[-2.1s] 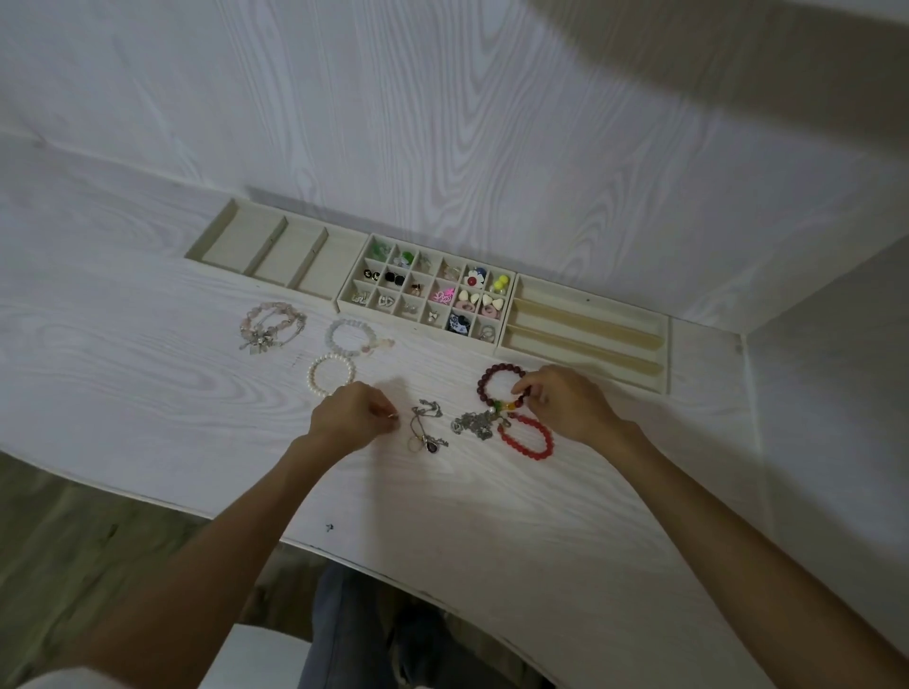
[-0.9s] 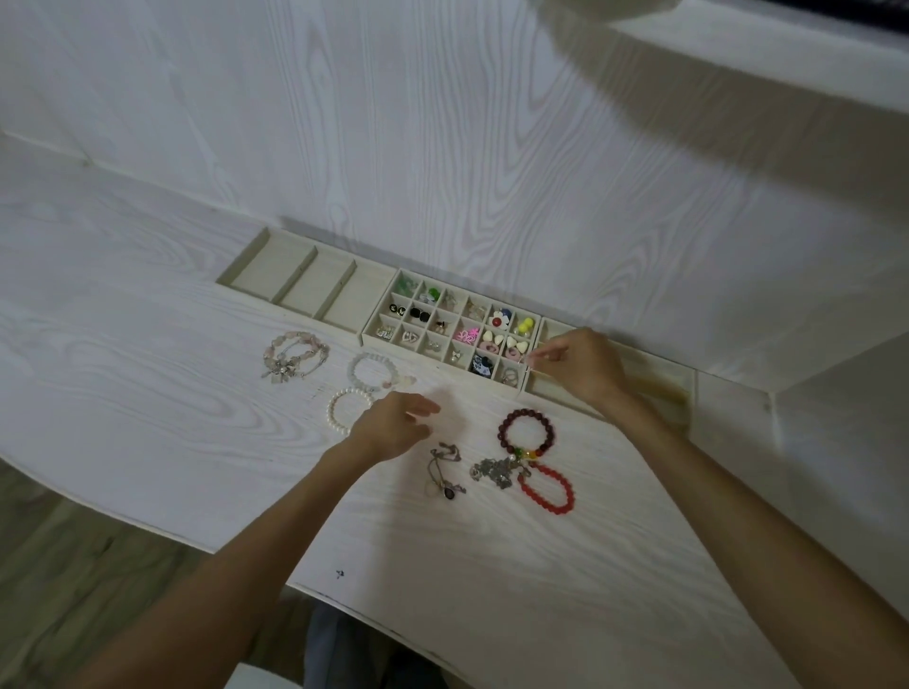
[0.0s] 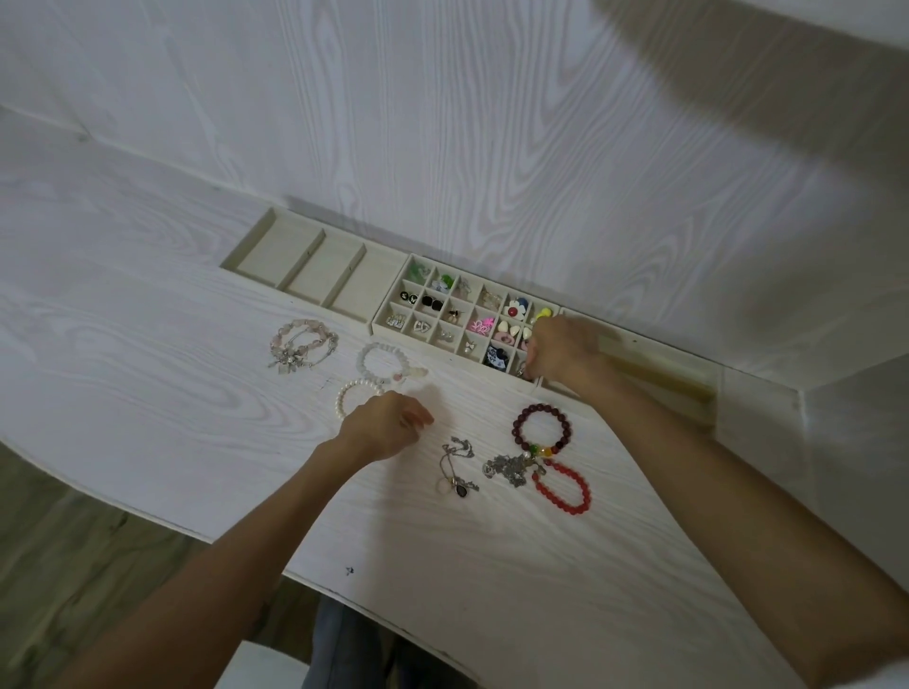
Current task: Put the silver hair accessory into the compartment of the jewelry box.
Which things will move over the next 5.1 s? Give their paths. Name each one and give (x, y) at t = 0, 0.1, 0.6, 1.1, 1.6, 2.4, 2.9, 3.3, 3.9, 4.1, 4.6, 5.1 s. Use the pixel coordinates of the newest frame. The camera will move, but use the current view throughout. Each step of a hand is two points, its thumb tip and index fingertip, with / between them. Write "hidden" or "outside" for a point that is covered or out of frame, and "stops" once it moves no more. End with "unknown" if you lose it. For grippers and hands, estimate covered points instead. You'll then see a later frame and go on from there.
thin metal ring-shaped accessory: (445, 486) (445, 486) (444, 487) (443, 489) (473, 405) (454, 427) (454, 425) (468, 391) (553, 341) (530, 361) hidden hidden
left hand: (409, 432)/(431, 422) (405, 440)/(427, 430) (439, 482)/(446, 465) (437, 484)/(440, 477) (463, 416)/(465, 412) (442, 419)/(449, 418) (448, 428)/(451, 422) (473, 391)/(469, 391) (440, 388)/(469, 342) (436, 393)/(466, 344) (432, 393)/(466, 347) (507, 401)/(518, 357)
right hand: (531, 368)/(533, 362) (535, 364)/(533, 363) (540, 367)/(533, 373) (535, 369)/(520, 366) (484, 399)/(466, 394) (474, 436)/(472, 428) (482, 452)/(479, 447) (477, 387)/(473, 382) (549, 342)/(548, 338) (528, 363)/(529, 358) (527, 376)/(531, 368) (566, 347)/(532, 346)

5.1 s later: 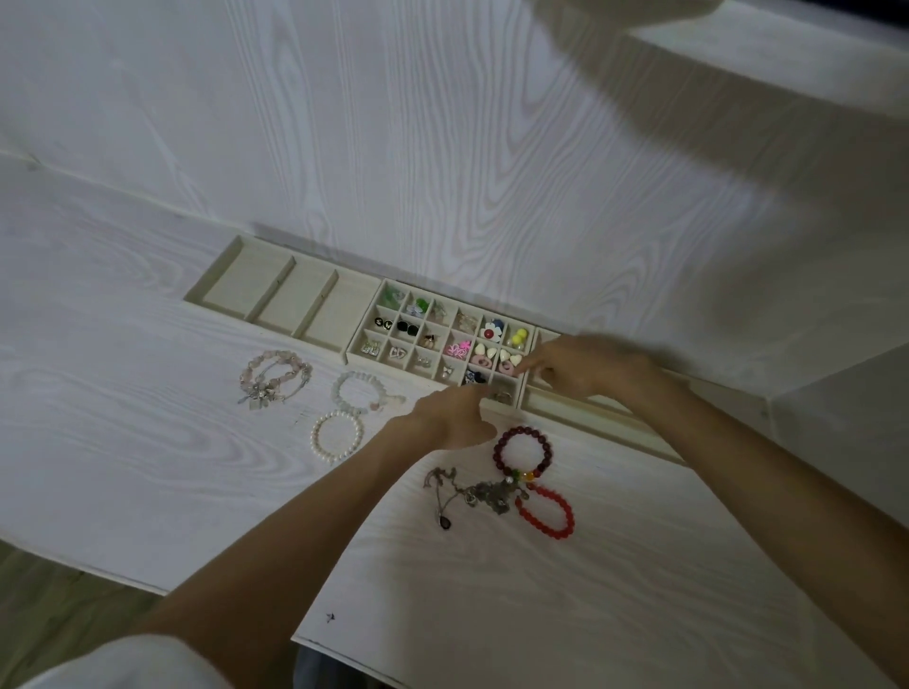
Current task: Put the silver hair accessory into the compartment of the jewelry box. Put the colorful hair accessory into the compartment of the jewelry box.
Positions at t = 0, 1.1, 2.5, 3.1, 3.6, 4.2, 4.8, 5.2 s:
small pearl accessory: (508, 480) (508, 480) (508, 480) (508, 480) (508, 488) (511, 435) (486, 406) (474, 399)
brown bead bracelet: (523, 453) (523, 453) (522, 482) (524, 443) (438, 469) (427, 484) stops
left hand: (488, 427)/(497, 381) (500, 429)/(495, 417) (459, 480)/(510, 462) (506, 477)/(519, 424) (438, 460)/(450, 466) (428, 457)/(436, 437) (483, 409)/(487, 416) (475, 407)/(473, 404)
right hand: (544, 369)/(511, 369) (545, 374)/(493, 376) (538, 510)/(538, 509) (547, 434)/(533, 438) (516, 514)/(508, 500) (522, 442)/(504, 433) (496, 402)/(487, 400) (483, 394)/(478, 391)

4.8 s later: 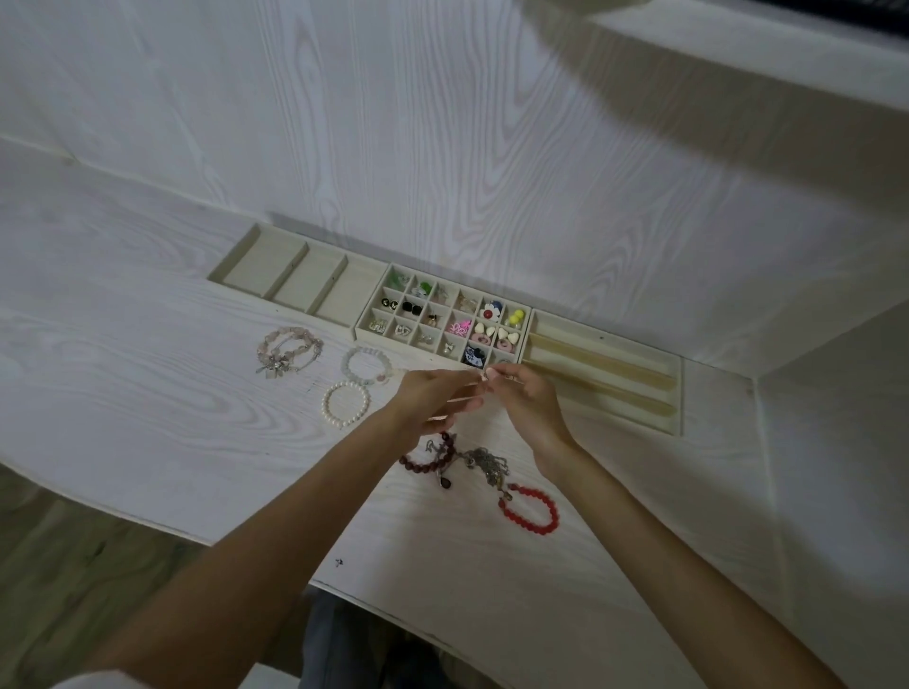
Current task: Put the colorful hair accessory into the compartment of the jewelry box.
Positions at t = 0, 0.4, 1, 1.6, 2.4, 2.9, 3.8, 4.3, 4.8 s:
small pearl accessory: (483, 376) (472, 371) (456, 363) (459, 351) (456, 354) (458, 352) (453, 351) stops
left hand: (478, 371)/(483, 379) (472, 370)/(470, 370) (452, 341)/(458, 337) (443, 343)/(452, 328) (406, 338)/(432, 323) (408, 338)/(433, 322) (438, 344)/(462, 330) (400, 332)/(415, 310) (413, 406)/(416, 392)
right hand: (491, 366)/(483, 365) (479, 360)/(475, 359) (462, 343)/(456, 338) (458, 335)/(455, 333) (461, 338)/(452, 342) (465, 331)/(458, 338) (473, 340)/(452, 338) (500, 331)/(482, 325) (455, 431)/(444, 410)

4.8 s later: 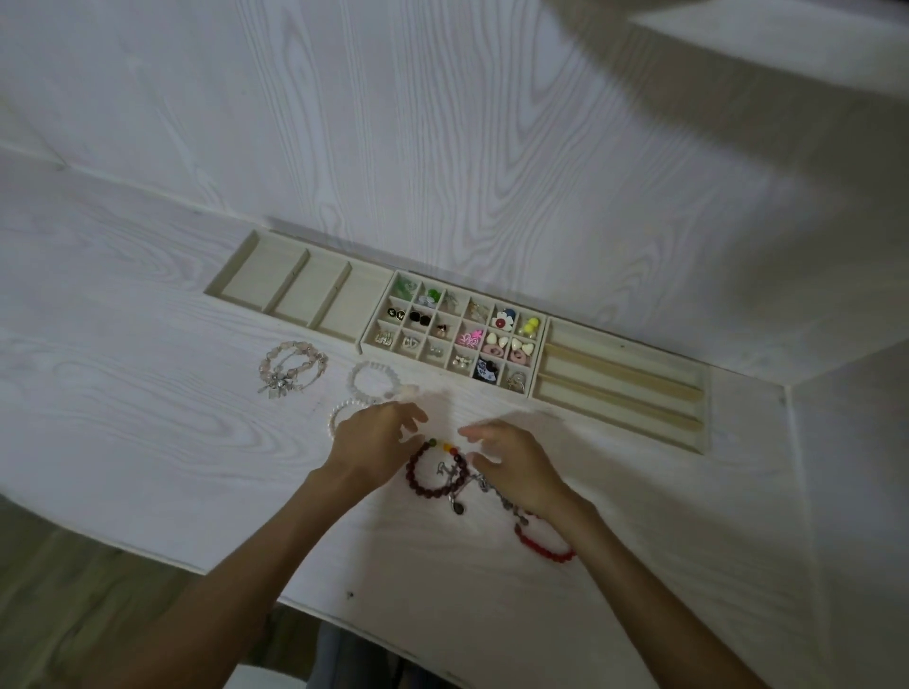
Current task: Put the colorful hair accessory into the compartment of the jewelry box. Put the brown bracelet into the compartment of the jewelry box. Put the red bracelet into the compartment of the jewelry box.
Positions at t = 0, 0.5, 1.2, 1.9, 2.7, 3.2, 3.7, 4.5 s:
brown bead bracelet: (436, 469) (434, 462) (281, 297) (267, 257) (276, 263) (267, 256) stops
left hand: (424, 429)/(427, 413) (418, 439)/(403, 447) (243, 292)/(249, 275) (228, 244)/(253, 246) (218, 270)/(235, 280) (206, 265)/(237, 267) (369, 340)/(391, 342) (491, 487)/(519, 479)
right hand: (468, 455)/(456, 431) (453, 451)/(451, 448) (311, 292)/(298, 275) (266, 251)/(256, 245) (277, 269)/(287, 263) (271, 266)/(271, 253) (484, 389)/(471, 382) (558, 532)/(563, 530)

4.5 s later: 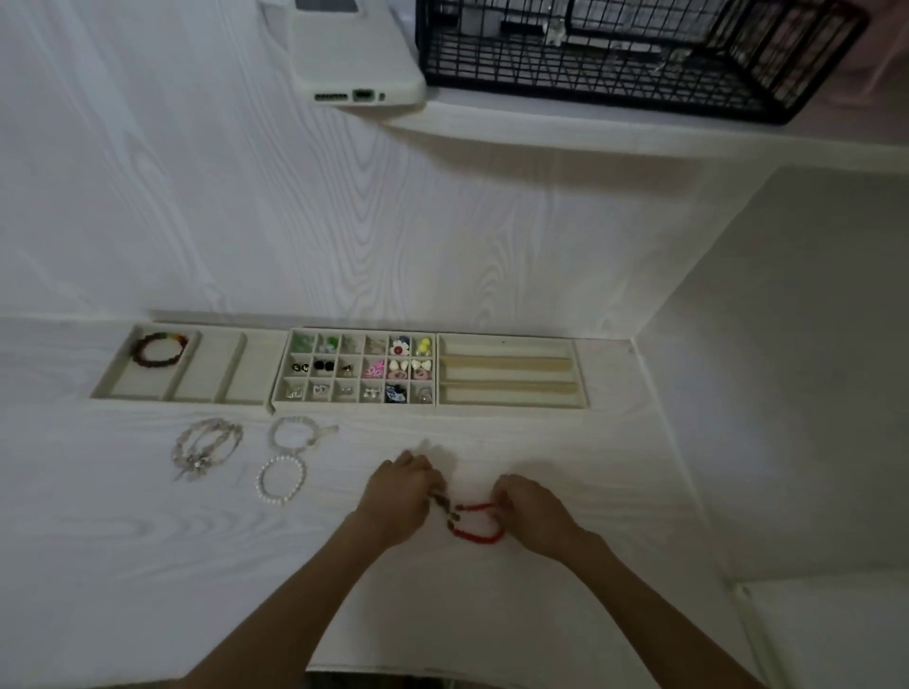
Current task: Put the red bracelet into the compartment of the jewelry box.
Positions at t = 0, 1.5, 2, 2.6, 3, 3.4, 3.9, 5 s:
red bead bracelet: (477, 523) (121, 372) (131, 382) (122, 380) stops
left hand: (423, 490)/(446, 477) (100, 368)/(111, 362) (101, 403)/(114, 377) (91, 403)/(112, 406) (94, 398)/(101, 411) (78, 388)/(126, 388) (92, 405)/(107, 397) (168, 459)/(178, 451)
right hand: (488, 508)/(492, 505) (150, 367)/(138, 350) (155, 377)/(150, 376) (141, 386)/(151, 383) (143, 399)/(149, 399) (176, 416)/(158, 399) (150, 396)/(151, 388) (214, 437)/(213, 439)

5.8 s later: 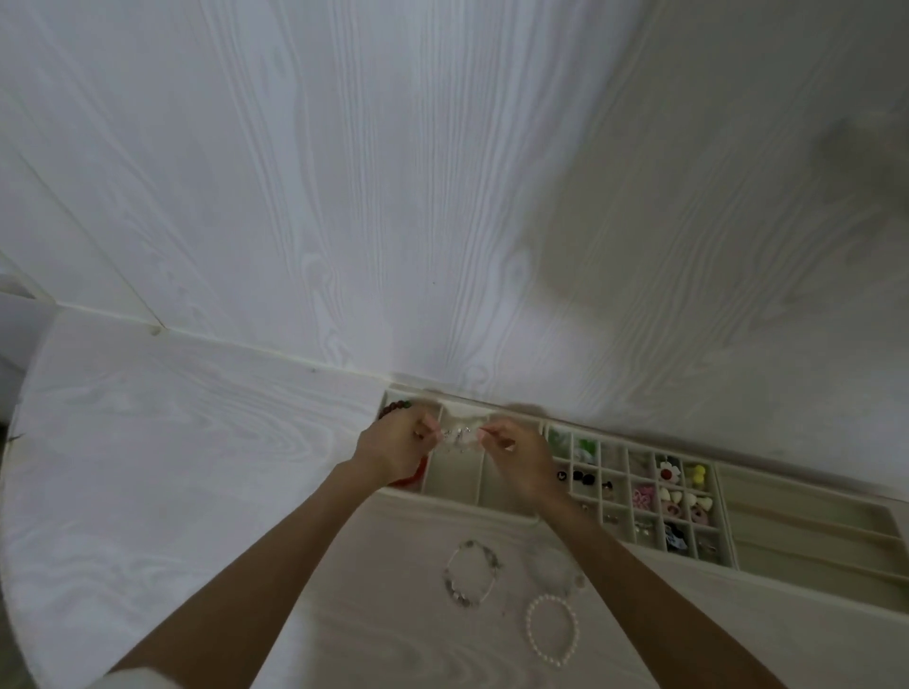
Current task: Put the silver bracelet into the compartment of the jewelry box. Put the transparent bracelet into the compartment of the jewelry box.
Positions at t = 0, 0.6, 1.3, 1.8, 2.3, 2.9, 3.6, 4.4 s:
left hand: (440, 432)/(438, 433) (446, 413)/(444, 405) (436, 445)/(439, 435) (435, 448)/(445, 447) (429, 448)/(429, 445) (418, 469)/(438, 441) (446, 600)/(461, 566) (462, 627)/(446, 582)
right hand: (480, 432)/(476, 430) (482, 427)/(481, 430) (486, 444)/(471, 439) (499, 442)/(482, 432) (498, 471)/(471, 454) (505, 482)/(481, 450) (510, 600)/(496, 594) (508, 589)/(501, 589)

